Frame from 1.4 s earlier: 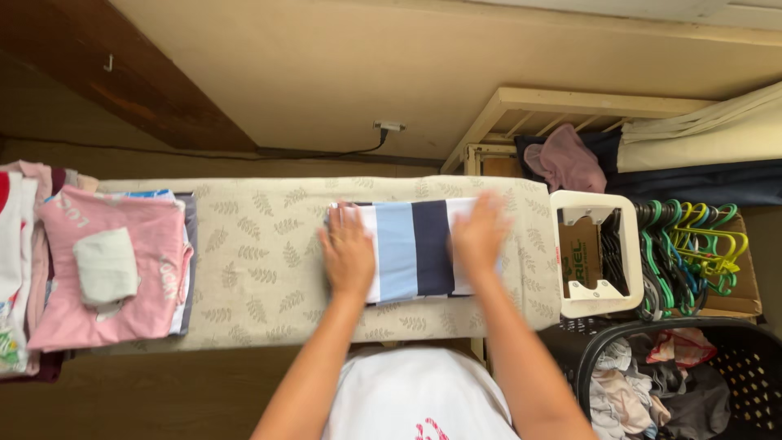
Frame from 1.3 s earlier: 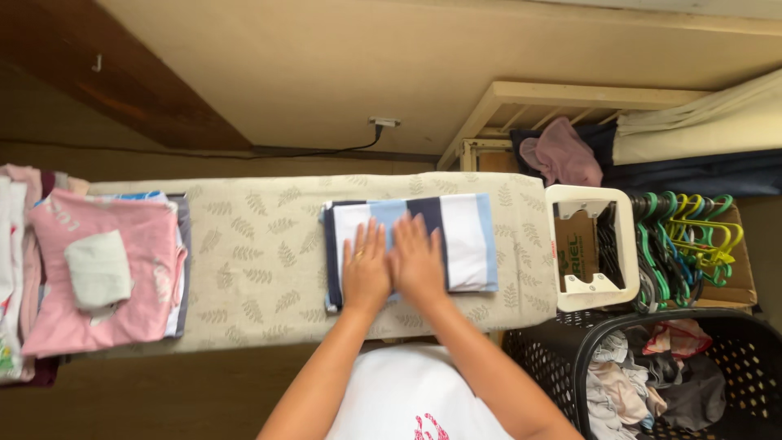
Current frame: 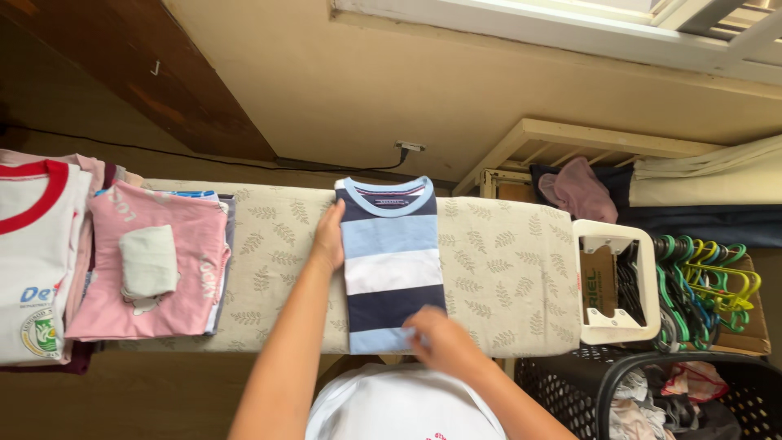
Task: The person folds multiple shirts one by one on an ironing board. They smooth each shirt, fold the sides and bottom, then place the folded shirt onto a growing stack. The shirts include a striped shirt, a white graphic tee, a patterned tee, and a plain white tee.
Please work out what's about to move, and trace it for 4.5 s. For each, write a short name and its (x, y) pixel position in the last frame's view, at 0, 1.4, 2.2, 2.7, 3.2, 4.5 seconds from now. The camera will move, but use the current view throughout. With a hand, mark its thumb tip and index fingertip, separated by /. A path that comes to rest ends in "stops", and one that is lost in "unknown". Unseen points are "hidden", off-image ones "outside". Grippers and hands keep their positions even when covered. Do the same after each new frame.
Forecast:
blue, navy and white striped shirt: (391, 266) outside (22, 240) stops
white graphic T-shirt: outside outside outside outside outside (526, 216)
left hand: (343, 200)/(353, 196) outside (128, 252)/(132, 233) (373, 313)/(387, 307) (524, 371)/(539, 368) (564, 242)/(578, 216)
right hand: (417, 337)/(408, 317) (38, 263)/(63, 204) (178, 261)/(188, 239) (401, 323)/(408, 309) (524, 369)/(530, 360) (622, 375)/(657, 363)

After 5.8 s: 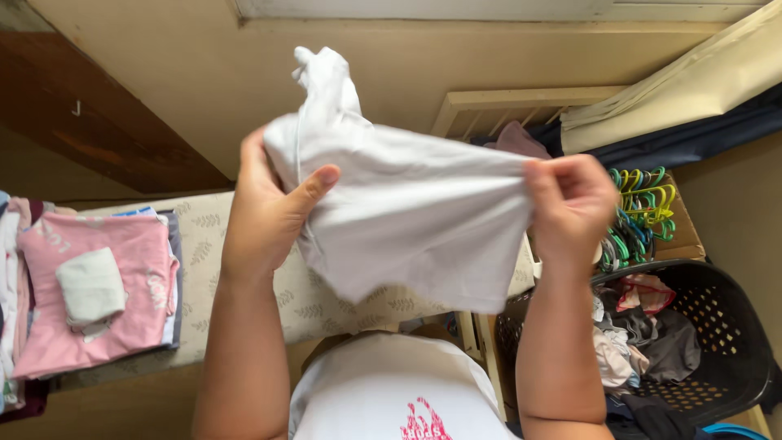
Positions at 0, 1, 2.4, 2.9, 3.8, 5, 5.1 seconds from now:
white graphic T-shirt: (397, 208) (384, 215) (394, 235) (412, 259) (403, 266) (360, 256) (360, 253)
left hand: (327, 171)/(284, 130) (429, 256)/(424, 265) (285, 217)/(276, 184) (369, 264)/(388, 239) (379, 229)/(381, 220) (410, 240)/(410, 234) (406, 243)/(405, 236)
right hand: (530, 162)/(535, 176) (430, 241)/(444, 214) (533, 243)/(518, 224) (415, 231)/(420, 189) (441, 218)/(436, 210) (403, 257)/(406, 259) (385, 271)/(391, 272)

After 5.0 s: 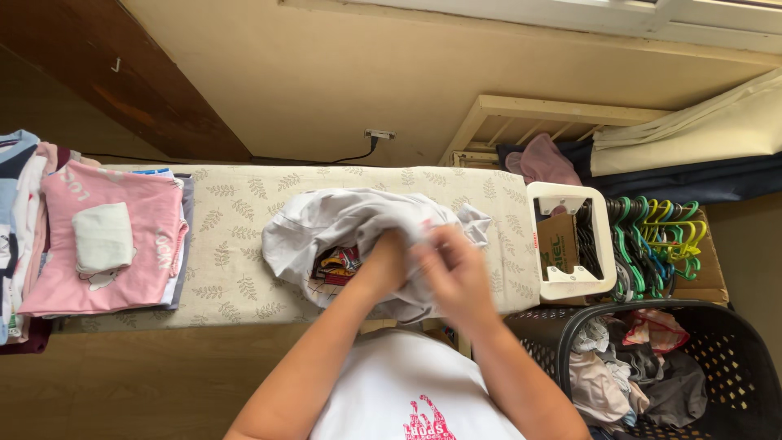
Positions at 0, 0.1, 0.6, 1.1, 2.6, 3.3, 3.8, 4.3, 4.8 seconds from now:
white graphic T-shirt: (373, 244) (373, 241) (346, 230) (347, 236) (403, 248) (414, 257) (418, 213) (396, 224) (395, 183)
left hand: (425, 235)/(425, 229) (420, 238)/(420, 231) (193, 158)/(181, 161) (338, 230)/(331, 226) (384, 255)/(395, 239) (364, 202)/(386, 206) (341, 159)/(361, 167) (281, 227)/(270, 233) (264, 102)/(265, 99)
right hand: (417, 250)/(420, 252) (398, 261)/(404, 263) (400, 260)/(418, 218) (472, 255)/(463, 224) (452, 210)/(437, 203) (476, 247)/(462, 223) (540, 185)/(529, 168) (507, 211)/(504, 210) (595, 113)/(575, 108)

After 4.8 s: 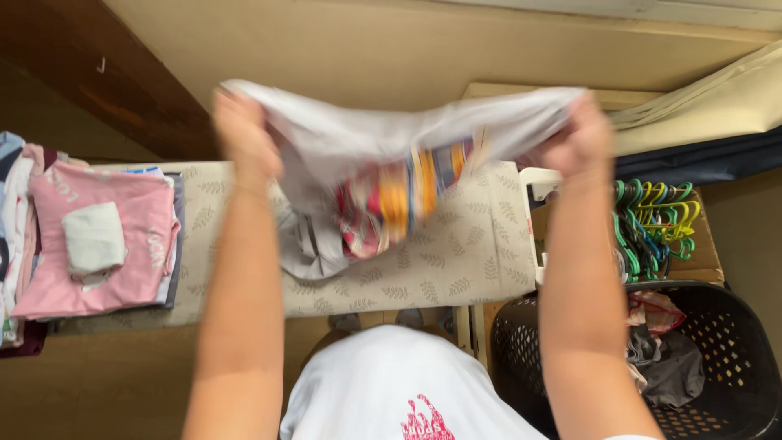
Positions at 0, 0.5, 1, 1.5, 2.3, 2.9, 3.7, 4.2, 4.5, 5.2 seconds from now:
white graphic T-shirt: (385, 177) (380, 209) (370, 220) (395, 180) (395, 183) (388, 247) (382, 232) (376, 237) (377, 233) (383, 222)
left hand: (248, 99)/(249, 97) (194, 249)/(196, 248) (225, 256)/(214, 262) (192, 104)/(218, 108) (204, 113)/(214, 107) (217, 299)/(197, 293) (225, 236)/(207, 230) (305, 225)/(286, 202) (464, 201)/(452, 187) (457, 182)/(454, 178)
right hand: (582, 100)/(562, 96) (579, 262)/(580, 265) (513, 243)/(523, 240) (605, 117)/(600, 116) (598, 144)/(594, 146) (573, 308)/(574, 302) (553, 206)/(555, 200) (502, 219)/(515, 211) (472, 233)/(472, 230) (514, 172)/(524, 156)

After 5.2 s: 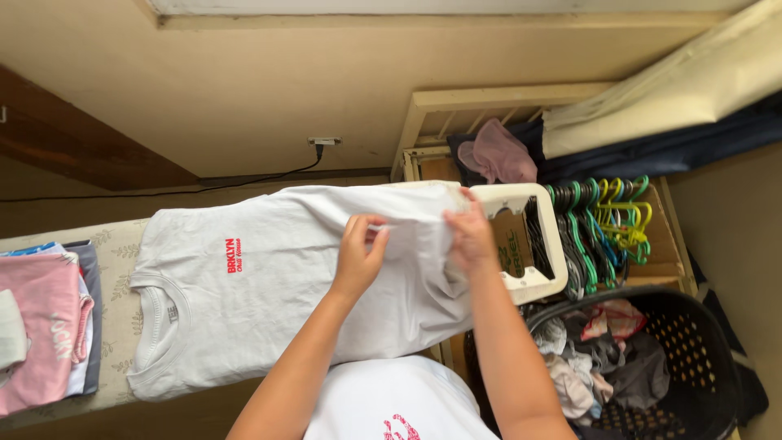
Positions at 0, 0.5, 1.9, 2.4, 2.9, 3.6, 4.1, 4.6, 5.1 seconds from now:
white graphic T-shirt: (312, 279) (330, 265) (308, 298) (316, 290) (325, 264) (333, 280) (310, 264) (229, 116) (286, 253)
left hand: (384, 230)/(382, 224) (235, 263)/(231, 256) (128, 323)/(117, 329) (126, 239)/(125, 243) (121, 193)/(116, 198) (145, 277)/(143, 282) outside outside (100, 328)/(77, 320)
right hand: (450, 208)/(462, 186) (499, 125)/(506, 111) (489, 243)/(489, 232) (520, 213)/(523, 218) (490, 143)/(497, 147) (480, 235)/(495, 226) (564, 142)/(577, 130) (576, 130)/(592, 112) (492, 258)/(493, 252)

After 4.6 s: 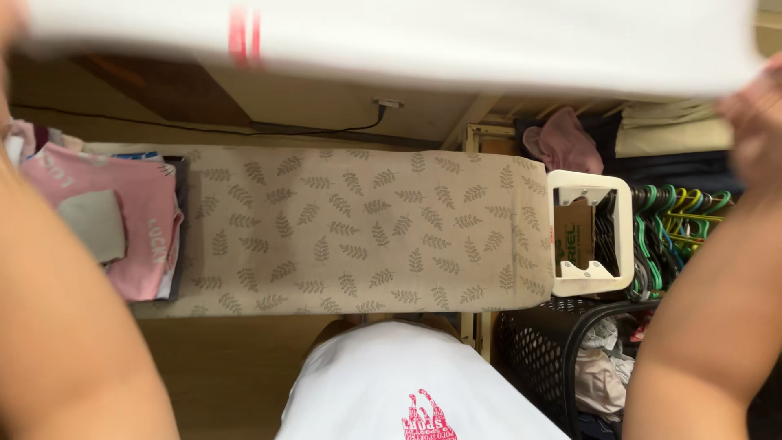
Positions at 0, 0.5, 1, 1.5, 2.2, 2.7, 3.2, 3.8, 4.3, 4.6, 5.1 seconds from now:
white graphic T-shirt: (403, 37) (381, 195) (399, 198) (392, 195) (390, 199) (378, 197) (391, 200) (384, 198) (389, 196) (386, 196) (381, 219)
left hand: (66, 56)/(33, 37) (205, 234)/(188, 223) (239, 226)/(237, 219) (303, 227)/(273, 200) (240, 184)/(290, 189) (235, 185)/(276, 186) (248, 197)/(236, 183) (258, 176)/(248, 170) (228, 219)/(210, 221) (228, 205)/(210, 214) (186, 252)/(170, 260)
right hand: (731, 108)/(755, 91) (577, 235)/(577, 229) (560, 230)/(564, 218) (512, 210)/(525, 186) (304, 133)/(313, 123) (328, 208)/(340, 202) (376, 193)/(379, 181) (352, 183)/(348, 169) (548, 203)/(565, 208) (556, 204)/(560, 211) (581, 239)/(601, 235)

